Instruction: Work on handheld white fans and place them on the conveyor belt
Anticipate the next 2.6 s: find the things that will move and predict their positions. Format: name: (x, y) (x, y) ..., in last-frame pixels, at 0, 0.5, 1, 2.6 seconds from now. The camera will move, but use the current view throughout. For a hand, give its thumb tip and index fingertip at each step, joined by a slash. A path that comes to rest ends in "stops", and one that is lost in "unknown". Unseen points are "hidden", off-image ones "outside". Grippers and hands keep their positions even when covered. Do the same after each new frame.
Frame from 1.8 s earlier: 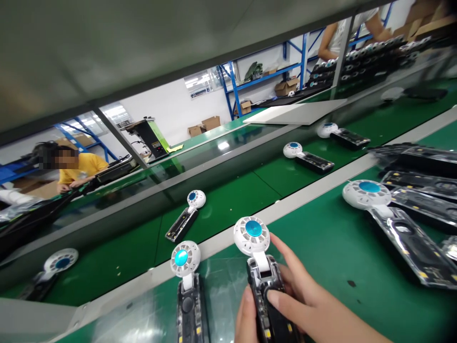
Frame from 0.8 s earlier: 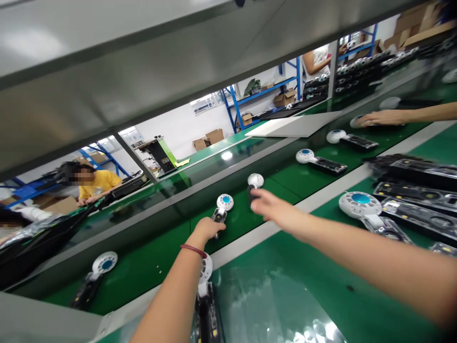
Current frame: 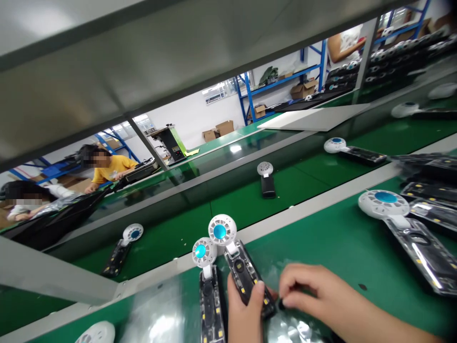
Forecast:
white fan with black handle: (238, 262) (252, 260) (253, 261) (274, 243)
left hand: (258, 275)/(244, 270) (277, 296)/(243, 265) (277, 298)/(245, 267) (225, 268)/(216, 246)
right hand: (285, 302)/(284, 311) (262, 265)/(257, 278) (263, 267)/(260, 281) (271, 240)/(263, 236)

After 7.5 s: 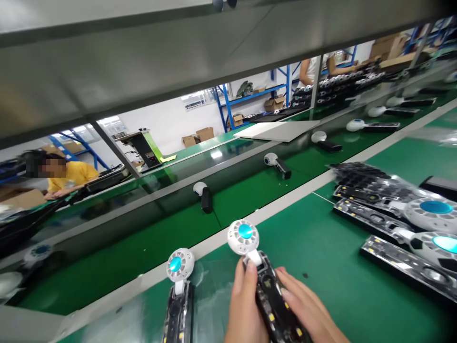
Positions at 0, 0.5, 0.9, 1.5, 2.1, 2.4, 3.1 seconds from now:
white fan with black handle: (261, 276) (241, 278) (245, 276) stops
left hand: (251, 254)/(254, 251) (232, 261)/(243, 262) (235, 263)/(243, 259) (239, 266)/(241, 259) (236, 261)/(242, 257) (237, 263)/(241, 259) (235, 266)/(240, 261)

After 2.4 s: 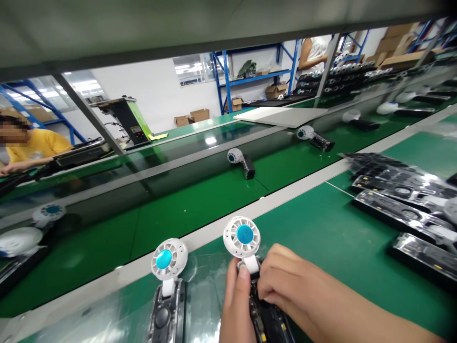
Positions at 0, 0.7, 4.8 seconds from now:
white fan with black handle: (253, 276) (254, 276) (275, 165)
white fan with black handle: (19, 257) (19, 257) (279, 257)
right hand: (270, 292)/(262, 307) (267, 292)/(265, 313) (290, 285)/(283, 298)

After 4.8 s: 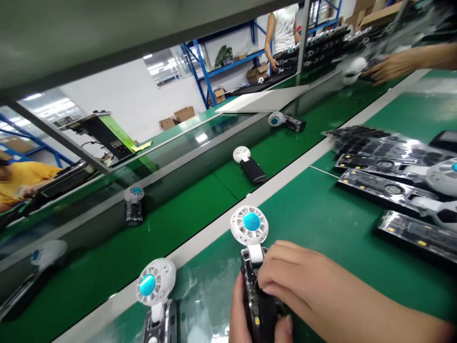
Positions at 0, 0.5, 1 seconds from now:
white fan with black handle: (255, 272) (253, 272) (245, 277)
right hand: (276, 291)/(268, 309) (271, 290)/(261, 297) (263, 273)/(247, 233)

